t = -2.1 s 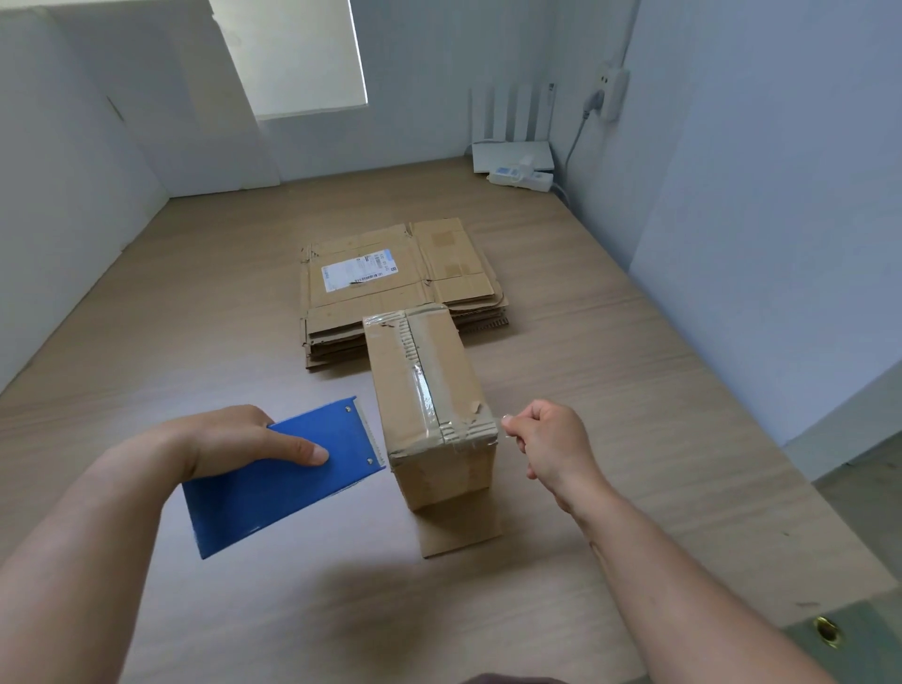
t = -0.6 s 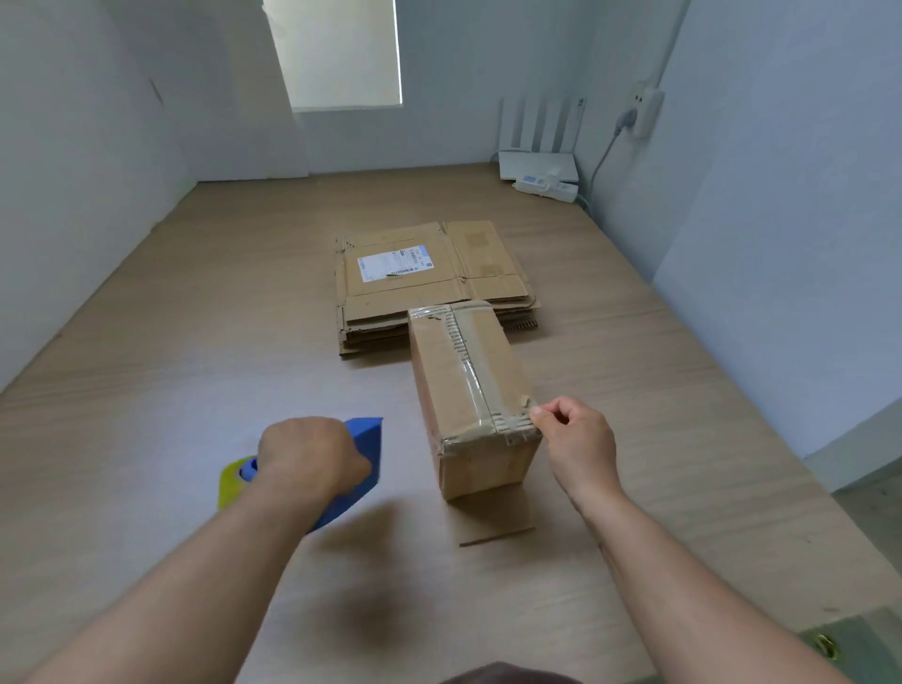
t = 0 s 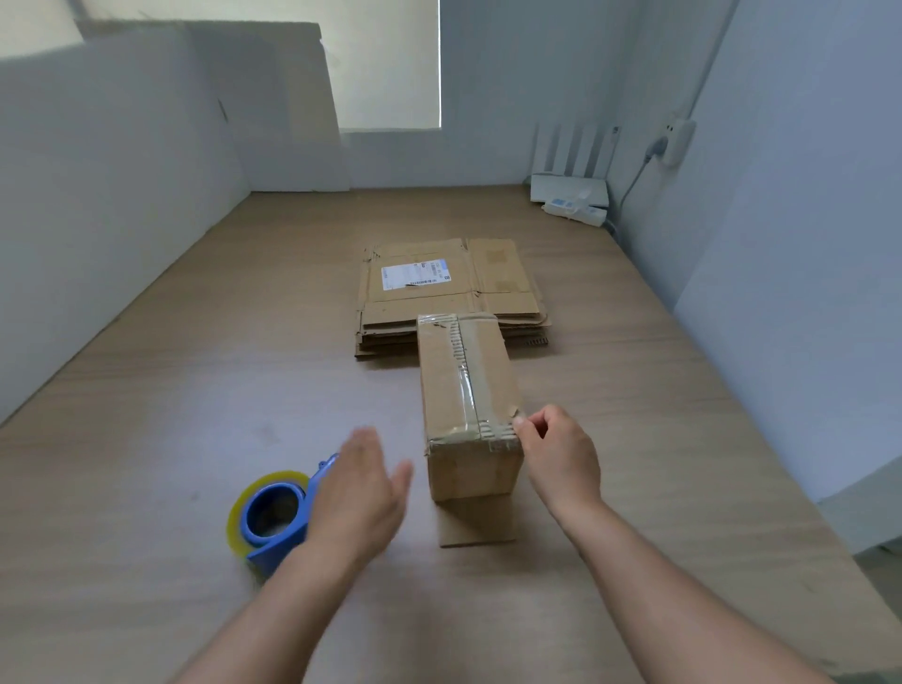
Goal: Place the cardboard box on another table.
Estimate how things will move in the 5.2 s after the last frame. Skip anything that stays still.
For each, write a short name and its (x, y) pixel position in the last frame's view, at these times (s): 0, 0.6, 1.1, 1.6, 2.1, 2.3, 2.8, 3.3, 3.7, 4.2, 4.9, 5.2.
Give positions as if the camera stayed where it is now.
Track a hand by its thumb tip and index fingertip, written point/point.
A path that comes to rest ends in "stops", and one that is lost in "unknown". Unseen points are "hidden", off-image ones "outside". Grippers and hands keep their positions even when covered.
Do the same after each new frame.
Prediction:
narrow cardboard box: (468, 412) (468, 410) (471, 410) (466, 405) (457, 404) (457, 405) (459, 401) (461, 403) (477, 454) (501, 380) (481, 417) (490, 409)
left hand: (400, 452)/(367, 432) (433, 412)/(431, 440) (452, 438)/(420, 440) (429, 433)/(428, 443) (415, 427)/(407, 413) (405, 451)/(419, 410) (424, 434)/(409, 436) (426, 439)/(420, 439) (405, 383)/(406, 399) (398, 302)/(443, 333) (486, 408)/(445, 409) (430, 402)/(436, 420)
right hand: (522, 412)/(529, 431) (518, 402)/(536, 431) (511, 437)/(528, 429) (518, 441)/(525, 454) (507, 437)/(502, 403) (508, 440)/(505, 423) (509, 435)/(507, 423) (495, 430)/(512, 427) (540, 362)/(526, 406) (598, 292)/(534, 323) (490, 424)/(530, 386) (559, 380)/(566, 408)

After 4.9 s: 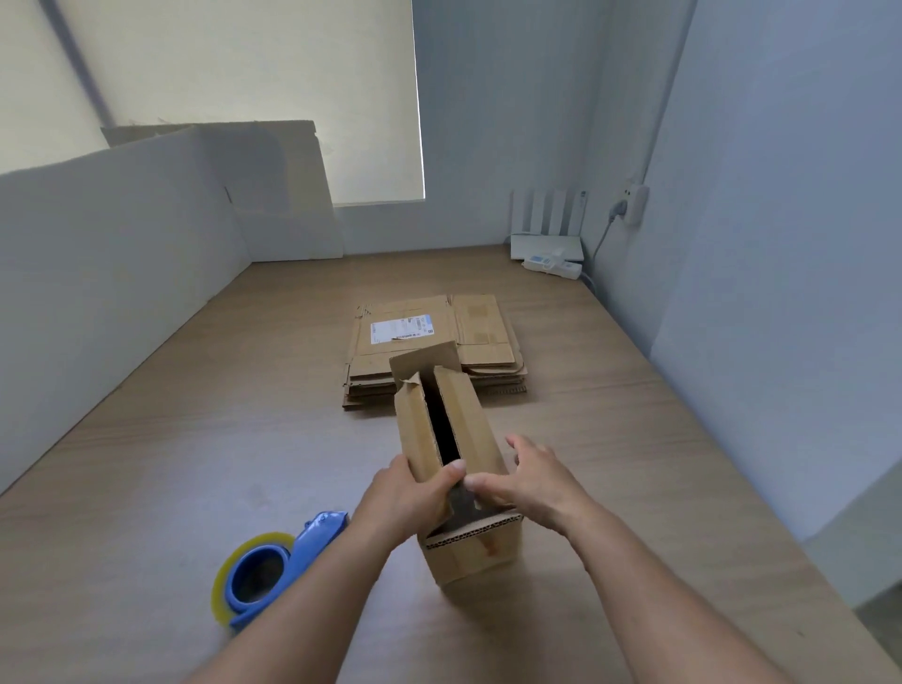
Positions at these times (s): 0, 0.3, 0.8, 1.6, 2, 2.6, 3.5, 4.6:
narrow cardboard box: (455, 468) (462, 461) (449, 457) (285, 614) outside hidden hidden hidden
left hand: (459, 460)/(423, 462) (406, 456)/(411, 473) (397, 462)/(408, 477) outside outside unknown
right hand: (462, 476)/(504, 436) (528, 429)/(533, 456) (523, 434)/(538, 469) (409, 539)/(408, 556) outside outside unknown

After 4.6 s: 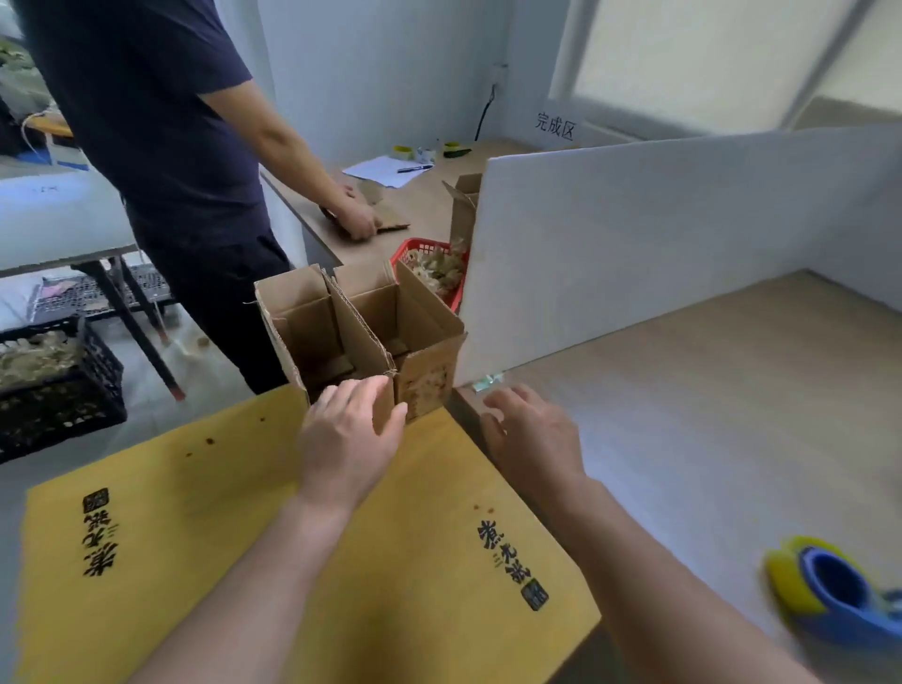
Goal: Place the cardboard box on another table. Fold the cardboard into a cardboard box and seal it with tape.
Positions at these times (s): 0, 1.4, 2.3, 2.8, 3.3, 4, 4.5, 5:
left hand: (404, 406)/(384, 394) outside outside outside outside outside outside outside
right hand: (488, 402)/(485, 398) outside outside outside outside outside outside outside

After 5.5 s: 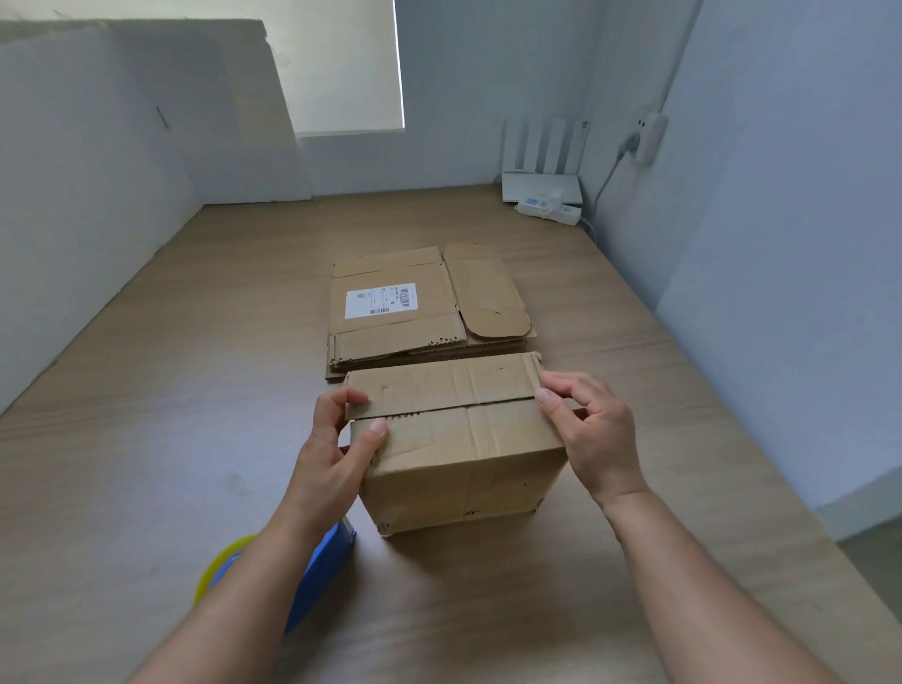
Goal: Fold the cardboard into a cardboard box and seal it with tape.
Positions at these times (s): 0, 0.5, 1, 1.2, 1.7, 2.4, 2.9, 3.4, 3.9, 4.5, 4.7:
blue tape dispenser: (307, 571) (307, 571) (307, 571) (307, 571) (307, 571) (307, 571) (307, 571) (257, 582) (275, 455) (431, 423) (434, 428)
cardboard box with white label and printed 8: (454, 440) (457, 437) (543, 460) (514, 474) (460, 472) (464, 474) (458, 477) (450, 479) (454, 482) (472, 483) (471, 483)
left hand: (379, 423)/(368, 401) (394, 390)/(390, 370) (481, 424)/(480, 405) (441, 439)/(444, 424) (382, 441)/(379, 425) (461, 463)/(446, 398) (451, 444)/(432, 394) (304, 586)/(247, 588) (302, 456)/(267, 471) (469, 425)/(411, 424) (471, 428)/(417, 428)
right hand: (543, 392)/(538, 375) (537, 382)/(534, 366) (624, 397)/(627, 383) (584, 418)/(585, 406) (531, 416)/(533, 392) (530, 424)/(536, 381) (529, 431)/(524, 410) (529, 433)/(523, 412) (529, 430)/(522, 411) (531, 427)/(519, 416) (532, 416)/(522, 408)

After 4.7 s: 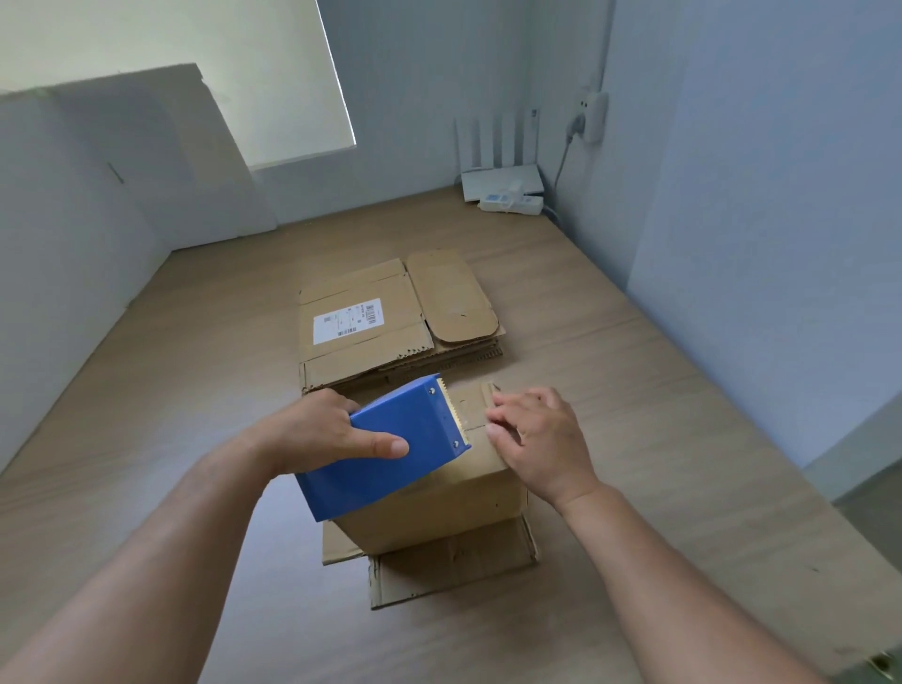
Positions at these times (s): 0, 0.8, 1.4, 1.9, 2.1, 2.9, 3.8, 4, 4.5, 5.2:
blue tape dispenser: (383, 448) (376, 437) (361, 434) (385, 427) (388, 430) (373, 434) (168, 528) (168, 528) (151, 515) (206, 546)
cardboard box with white label and printed 8: (434, 496) (432, 489) (432, 489) (432, 489) (433, 483) (415, 496) (379, 481) (370, 483) (367, 484) (365, 495)
left hand: (406, 446)/(374, 449) (403, 434)/(381, 435) (419, 406)/(358, 428) (435, 405)/(384, 418) (437, 408)/(385, 421) (429, 409)/(379, 417) (192, 513)/(193, 540) (197, 507)/(201, 535) (172, 498)/(182, 522) (234, 519)/(208, 531)
right hand: (491, 419)/(486, 411) (473, 390)/(469, 400) (533, 391)/(523, 399) (533, 414)/(532, 423) (516, 421)/(522, 434) (496, 393)/(499, 432) (486, 392)/(497, 424) (486, 394)/(499, 426) (485, 396)/(498, 429) (482, 399)/(492, 434)

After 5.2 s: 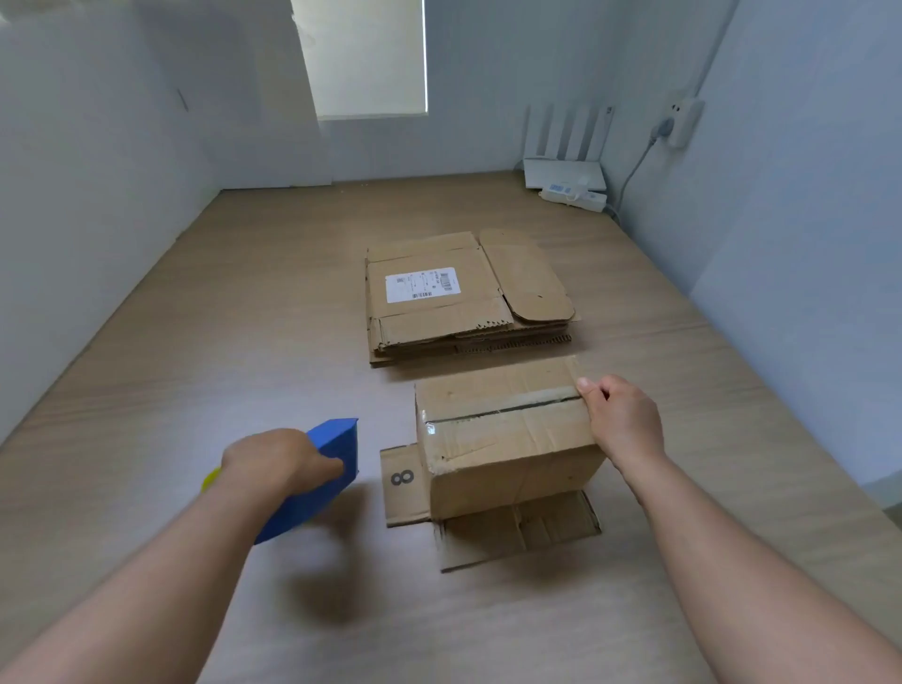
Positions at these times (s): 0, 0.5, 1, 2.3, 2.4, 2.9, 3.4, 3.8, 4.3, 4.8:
blue tape dispenser: (296, 482) (295, 519) (307, 526) (307, 526) (307, 526) (307, 526) (297, 532) (289, 509) (424, 462) (474, 459)
cardboard box with white label and printed 8: (507, 448) (506, 457) (512, 454) (545, 490) (553, 489) (561, 456) (543, 447) (530, 434) (539, 434) (539, 434)
left hand: (327, 460)/(300, 468) (331, 485)/(307, 466) (470, 383)/(414, 425) (584, 545)/(486, 451) (582, 533)/(500, 443) (579, 500)/(502, 415) (386, 489)/(348, 460) (338, 509)/(309, 527) (457, 493)/(438, 468) (529, 486)/(492, 456)
right hand: (588, 377)/(600, 412) (581, 381)/(590, 414) (529, 385)/(580, 393) (511, 376)/(559, 348) (501, 388)/(561, 345) (551, 489)/(537, 432) (552, 480)/(533, 428) (552, 466)/(528, 420) (549, 422)/(536, 394) (556, 400)/(560, 409)

